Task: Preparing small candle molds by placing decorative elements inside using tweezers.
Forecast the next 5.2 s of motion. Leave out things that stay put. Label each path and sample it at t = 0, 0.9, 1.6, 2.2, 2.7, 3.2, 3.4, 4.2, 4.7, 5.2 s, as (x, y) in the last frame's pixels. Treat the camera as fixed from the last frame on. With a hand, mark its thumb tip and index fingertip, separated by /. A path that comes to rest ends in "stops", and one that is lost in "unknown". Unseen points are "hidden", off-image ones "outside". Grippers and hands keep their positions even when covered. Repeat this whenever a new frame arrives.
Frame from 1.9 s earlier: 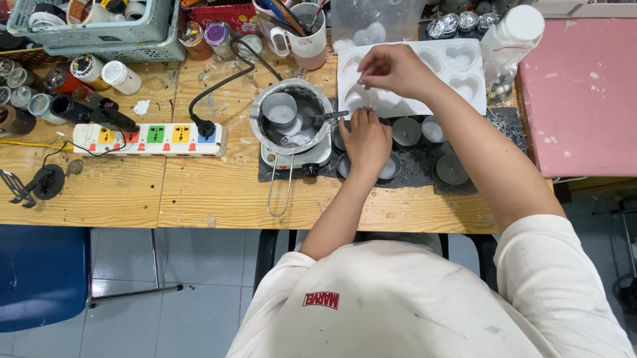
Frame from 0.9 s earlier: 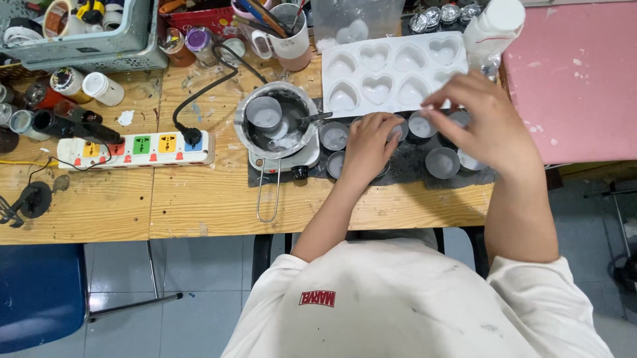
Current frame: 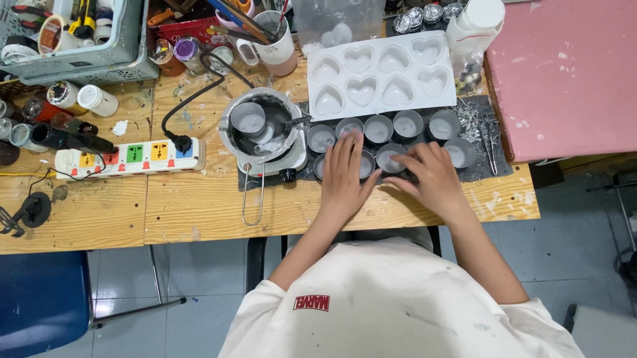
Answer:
small round candle tin: (458, 153) (462, 153) (423, 156) (426, 156) hidden hidden hidden hidden hidden hidden
left hand: (377, 170)/(362, 135) (405, 181)/(407, 153) (413, 179)/(423, 157) (422, 175)/(421, 153) (438, 144)/(430, 121) (438, 142)/(425, 132) (438, 142)/(426, 128) (437, 142)/(424, 128) (442, 145)/(437, 116) (452, 168)/(445, 158)
right hand: (390, 182)/(393, 164) (457, 173)/(464, 160) (439, 152)/(443, 138) (468, 135)/(474, 116) (455, 122)/(459, 106) (445, 112)/(451, 106) (447, 107)/(455, 103) (491, 93)/(495, 92) (471, 119)/(476, 109) (449, 108)/(455, 103)

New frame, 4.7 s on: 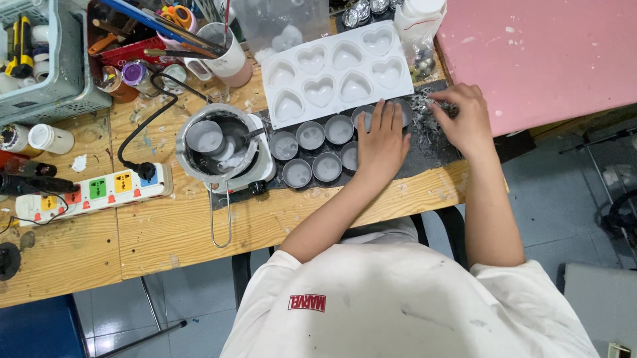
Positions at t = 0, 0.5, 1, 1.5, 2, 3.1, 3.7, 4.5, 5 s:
metal tweezers: (444, 131) (444, 131) (444, 131) (444, 131) (444, 131) (444, 131) (444, 131) (461, 128) (477, 134)
left hand: (407, 137)/(397, 109) (420, 158)/(411, 150) (420, 159)/(409, 151) (419, 160)/(408, 151) (417, 155)/(409, 132) (412, 156)/(404, 133) (415, 148)/(412, 125) (428, 152)/(424, 148) (430, 145)/(427, 143)
right hand: (431, 107)/(434, 97) (410, 97)/(415, 92) (439, 120)/(445, 111) (418, 115)/(416, 108) (444, 133)/(443, 123) (419, 118)/(424, 118) (429, 134)/(431, 135) (452, 146)/(462, 141) (474, 142)/(475, 141)

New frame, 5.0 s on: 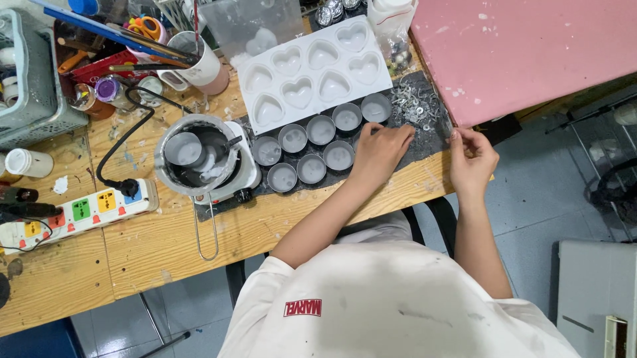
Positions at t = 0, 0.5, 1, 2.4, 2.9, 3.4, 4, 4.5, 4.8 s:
metal tweezers: (450, 125) (449, 94) (452, 83) (447, 76) stops
left hand: (411, 139)/(408, 137) (406, 141)/(405, 138) (405, 140)/(403, 136) (413, 135)/(414, 119) (415, 166)/(414, 146) (416, 167)/(412, 147) (419, 145)/(412, 123) (406, 150)/(407, 142) (405, 147)/(406, 140)
right hand: (456, 133)/(456, 131) (460, 112)/(465, 111) (464, 104)/(469, 106) (442, 126)/(445, 119) (432, 104)/(435, 101) (436, 95)/(443, 98) (424, 124)/(426, 122) (409, 147)/(411, 139) (412, 147)/(413, 141)

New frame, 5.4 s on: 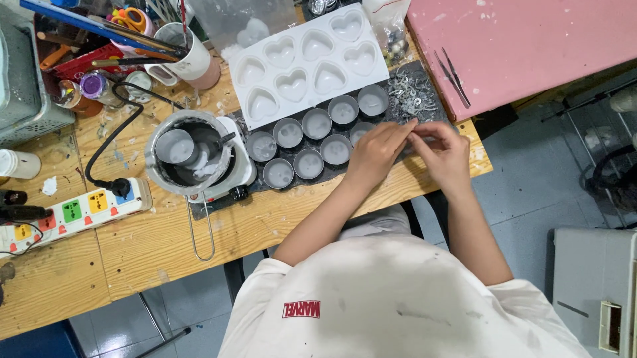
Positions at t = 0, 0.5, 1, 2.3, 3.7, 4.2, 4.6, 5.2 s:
left hand: (408, 139)/(416, 119) (406, 117)/(410, 105) (399, 123)/(402, 111) (407, 108)/(400, 103) (394, 121)/(400, 115) (395, 121)/(396, 117) (399, 117)/(400, 112) (394, 121)/(394, 119)
right hand: (415, 134)/(417, 127) (432, 106)/(434, 100) (420, 119)/(424, 104) (416, 111)/(421, 105) (437, 122)/(437, 106) (414, 119)/(417, 113) (432, 109)/(436, 98) (423, 113)/(418, 100)

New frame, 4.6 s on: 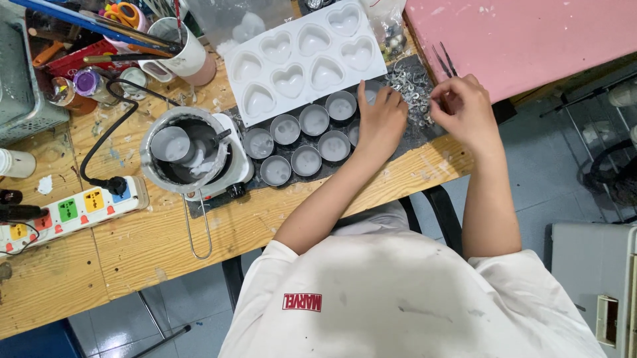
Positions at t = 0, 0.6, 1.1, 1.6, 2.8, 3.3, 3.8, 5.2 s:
small round metal wick tab: hidden hidden hidden (408, 104) (416, 106) (416, 105) (450, 92) (458, 61)
left hand: (397, 115)/(398, 111) (392, 120)/(392, 118) (393, 116)/(395, 107) (402, 103)/(405, 97) (400, 99)/(400, 92) (398, 96)/(407, 81) (396, 101)/(403, 87) (389, 130)/(384, 114)
right hand: (431, 107)/(434, 97) (422, 112)/(416, 99) (414, 109)/(415, 101) (414, 110)/(414, 98) (425, 113)/(425, 100) (424, 111)/(424, 106) (453, 98)/(452, 91) (407, 92)/(407, 85)

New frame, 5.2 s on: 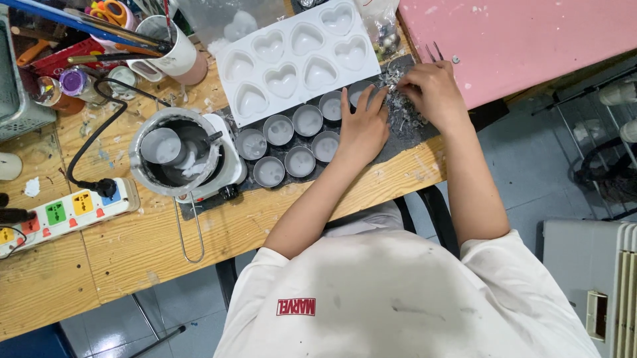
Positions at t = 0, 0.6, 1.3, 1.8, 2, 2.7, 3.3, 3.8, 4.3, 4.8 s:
left hand: (385, 129)/(380, 114) (385, 121)/(384, 106) (384, 125)/(378, 114) (385, 125)/(378, 112) (386, 125)/(377, 112) (405, 130)/(405, 121) (385, 134)/(380, 121) stops
right hand: (403, 91)/(403, 84) (410, 97)/(407, 90) (408, 106)/(410, 94) (401, 92)/(401, 85) (400, 92)/(402, 82) (418, 121)/(423, 116) (392, 94)/(396, 86) (393, 83)/(394, 77) (393, 72)/(400, 68) (399, 55)/(406, 46)

